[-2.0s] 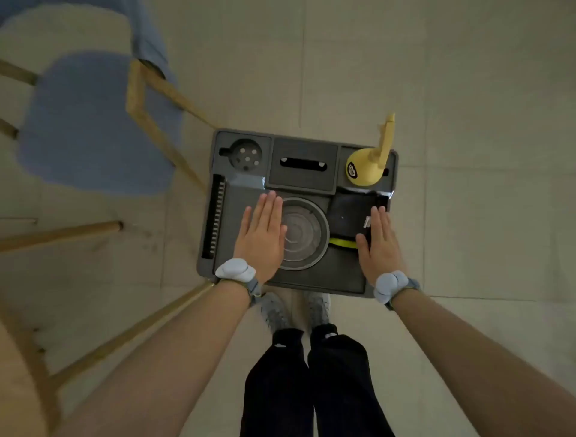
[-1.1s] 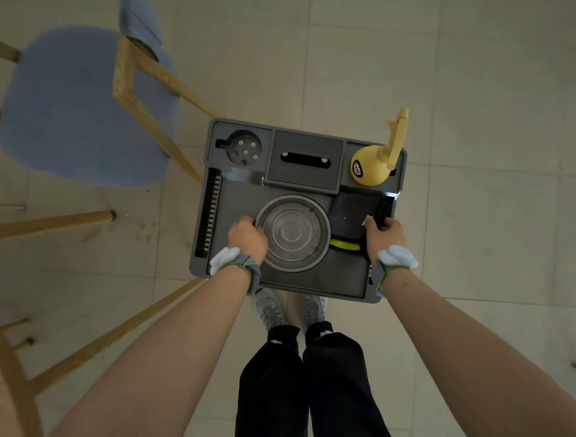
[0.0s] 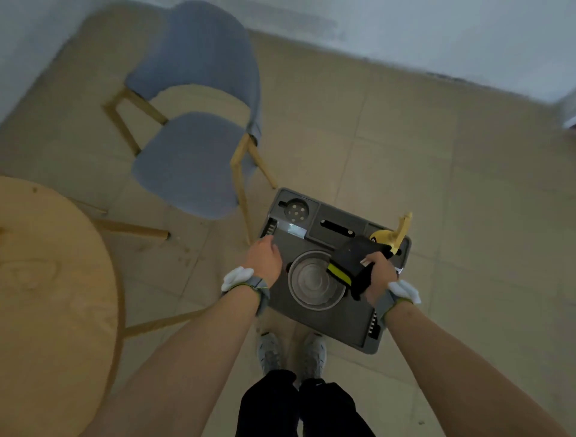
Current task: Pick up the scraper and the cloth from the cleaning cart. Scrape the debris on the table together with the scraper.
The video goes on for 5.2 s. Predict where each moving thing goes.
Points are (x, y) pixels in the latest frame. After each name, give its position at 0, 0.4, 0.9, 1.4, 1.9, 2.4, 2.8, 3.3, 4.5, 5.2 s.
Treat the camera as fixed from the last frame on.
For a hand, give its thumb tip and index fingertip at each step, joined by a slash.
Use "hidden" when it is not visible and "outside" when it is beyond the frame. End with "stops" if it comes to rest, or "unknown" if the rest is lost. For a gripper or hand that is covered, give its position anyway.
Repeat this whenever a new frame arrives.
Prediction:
dark folded cloth with yellow-green stripe: (356, 261) (270, 223) (8, 305) outside outside outside outside outside outside outside
left hand: (272, 242)/(269, 237) (187, 228)/(183, 220) outside outside outside outside outside outside outside outside
right hand: (363, 258)/(365, 265) (275, 209)/(269, 210) outside/(6, 284) outside outside outside outside outside outside outside

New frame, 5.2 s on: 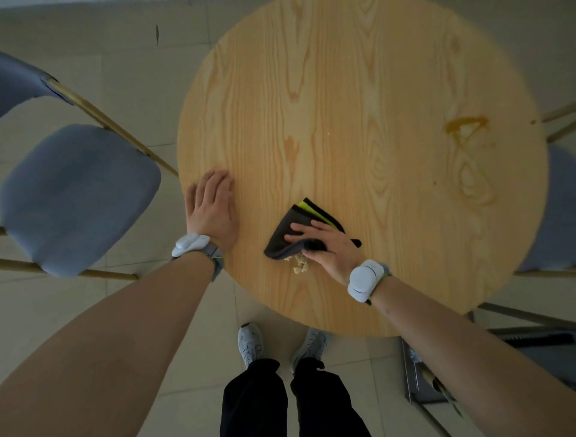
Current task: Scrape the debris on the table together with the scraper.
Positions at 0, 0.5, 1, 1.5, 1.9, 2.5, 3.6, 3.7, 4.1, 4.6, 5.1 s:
dark folded cloth with yellow-green stripe: (302, 231) (333, 214) (328, 115) (321, 200) (321, 251) (284, 223) (350, 231) (366, 225) (388, 229) (319, 276) (407, 298)
pale debris crumbs: (300, 264) (306, 268) (306, 268) (306, 268) (302, 274) (308, 283) (308, 283) (308, 283) (308, 283) (304, 295) (308, 294)
left hand: (224, 193)/(225, 179) (223, 193)/(223, 179) (220, 195)/(222, 179) (223, 194)/(224, 178) (223, 194)/(222, 179) (223, 193)/(222, 178) (226, 194)/(225, 179) (226, 194)/(225, 179) (224, 192)/(222, 178) (224, 192)/(223, 180) (239, 192)/(239, 169)
right hand: (301, 248)/(288, 234) (340, 209)/(332, 204) (325, 114)/(328, 121) (323, 214)/(312, 199) (322, 269)/(311, 249) (288, 233)/(282, 215) (360, 225)/(353, 220) (378, 222)/(367, 215) (397, 231)/(380, 237) (325, 289)/(314, 283) (428, 300)/(411, 275)

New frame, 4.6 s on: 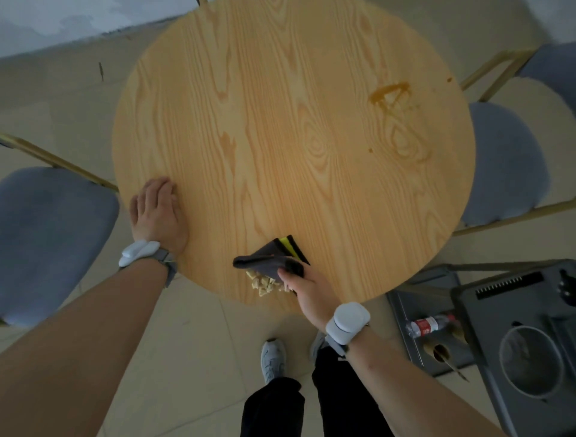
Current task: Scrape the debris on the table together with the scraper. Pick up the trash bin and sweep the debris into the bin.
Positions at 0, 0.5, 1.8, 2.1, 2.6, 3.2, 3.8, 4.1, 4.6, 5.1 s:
dark folded cloth with yellow-green stripe: (274, 259) (358, 259) outside outside outside (550, 343) (370, 265) (302, 253) (263, 264) (250, 301)
round metal bin: (531, 361) (531, 361) (531, 361) (528, 358) (542, 351) (449, 330) (321, 337) (282, 328) (264, 319) (263, 322)
pale debris crumbs: (267, 283) (270, 281) (270, 281) (270, 281) (270, 281) (270, 281) (270, 281) (270, 281) (267, 284) (250, 322)
left hand: (169, 199)/(168, 187) (180, 193)/(177, 171) (531, 335)/(521, 328) (524, 333)/(516, 320) (530, 323)/(536, 321) (422, 328)/(430, 318) (288, 337)/(293, 333) (249, 333)/(258, 319) (230, 308)/(237, 308) (228, 314)/(238, 308)
right hand: (280, 269)/(272, 268) (377, 255)/(358, 236) outside outside outside (574, 347)/(560, 323) (372, 268)/(369, 254) (304, 256)/(302, 249) (266, 277)/(259, 258) (257, 313)/(245, 296)

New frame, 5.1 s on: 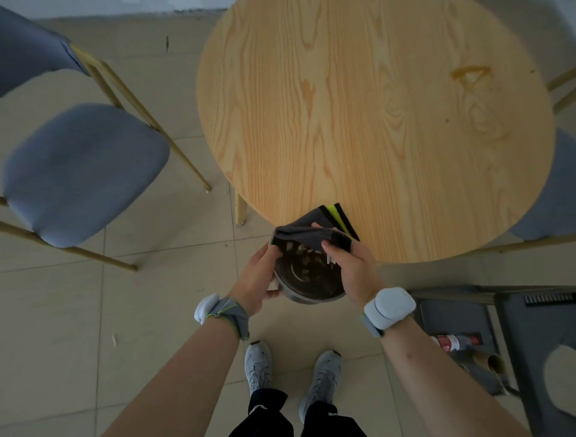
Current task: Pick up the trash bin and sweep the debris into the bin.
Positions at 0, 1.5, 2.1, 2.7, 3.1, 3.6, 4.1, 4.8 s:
dark folded cloth with yellow-green stripe: (317, 230) (391, 217) (387, 239) (333, 247) (410, 221) (369, 280) (477, 313) outside
round metal bin: (311, 268) (340, 273) (339, 275) (322, 279) (347, 279) (350, 296) (409, 309) (561, 366)
pale debris crumbs: (306, 257) (331, 269) (334, 272) (339, 272) (342, 272) (373, 286) (405, 301) (573, 354)
left hand: (278, 251)/(287, 250) (305, 255)/(313, 257) (307, 257)/(315, 257) (289, 253)/(299, 257) (315, 258)/(322, 264) (323, 262)/(334, 267) (391, 285)/(399, 293) outside/(570, 342)
right hand: (323, 242)/(311, 225) (399, 224)/(390, 218) (402, 235)/(394, 223) (344, 247)/(334, 247) (416, 227)/(407, 222) (382, 276)/(376, 266) (507, 317)/(504, 303) outside

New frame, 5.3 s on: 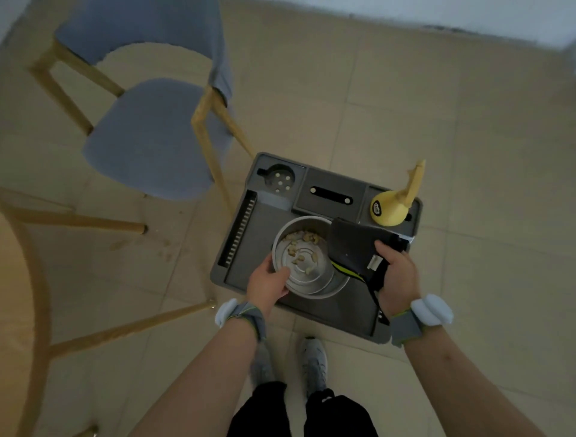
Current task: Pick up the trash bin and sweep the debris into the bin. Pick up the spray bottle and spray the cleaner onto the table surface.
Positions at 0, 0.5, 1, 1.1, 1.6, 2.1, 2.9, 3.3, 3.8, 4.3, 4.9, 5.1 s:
dark folded cloth with yellow-green stripe: (362, 252) (365, 257) (425, 256) (443, 257) (474, 225) (476, 147) outside outside outside outside outside outside
yellow spray bottle: (392, 205) (392, 205) (392, 205) (392, 205) (404, 205) (341, 191) outside outside outside outside outside outside
pale debris crumbs: (302, 248) (307, 244) hidden hidden hidden hidden hidden hidden (95, 332) stops
left hand: (288, 270)/(286, 252) (274, 250)/(274, 252) (395, 219)/(385, 169) (410, 212)/(400, 163) (434, 177)/(427, 161) (369, 92)/(361, 68) unknown
right hand: (375, 242)/(369, 232) (376, 251)/(373, 245) (442, 253)/(433, 247) (456, 255)/(451, 246) (488, 220)/(482, 213) (511, 127)/(479, 123) outside outside outside outside outside outside

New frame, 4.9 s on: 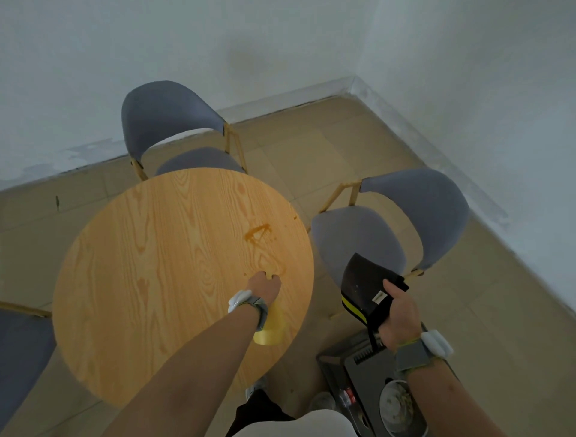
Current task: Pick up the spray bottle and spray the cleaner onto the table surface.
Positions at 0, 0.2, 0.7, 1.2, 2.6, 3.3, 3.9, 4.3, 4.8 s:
dark folded cloth with yellow-green stripe: (370, 289) (371, 288) (368, 292) (372, 295) (313, 281) (306, 277) (285, 295) (245, 306) (215, 297)
yellow spray bottle: (270, 324) (268, 317) (265, 305) (278, 298) (193, 293) (201, 324) (202, 371) (164, 397) (126, 343)
left hand: (273, 276)/(261, 273) (264, 270)/(262, 280) (260, 257)/(259, 267) (280, 250)/(279, 261) (178, 245)/(179, 255) (191, 274)/(183, 279) (185, 319)/(171, 322) (136, 351)/(134, 356) (103, 290)/(96, 294)
right hand: (385, 280)/(381, 275) (385, 280)/(381, 274) (382, 283)/(378, 276) (386, 287)/(379, 281) (325, 269)/(325, 260) (315, 265)/(318, 259) (291, 280)/(289, 280) (252, 291)/(248, 290) (221, 285)/(225, 283)

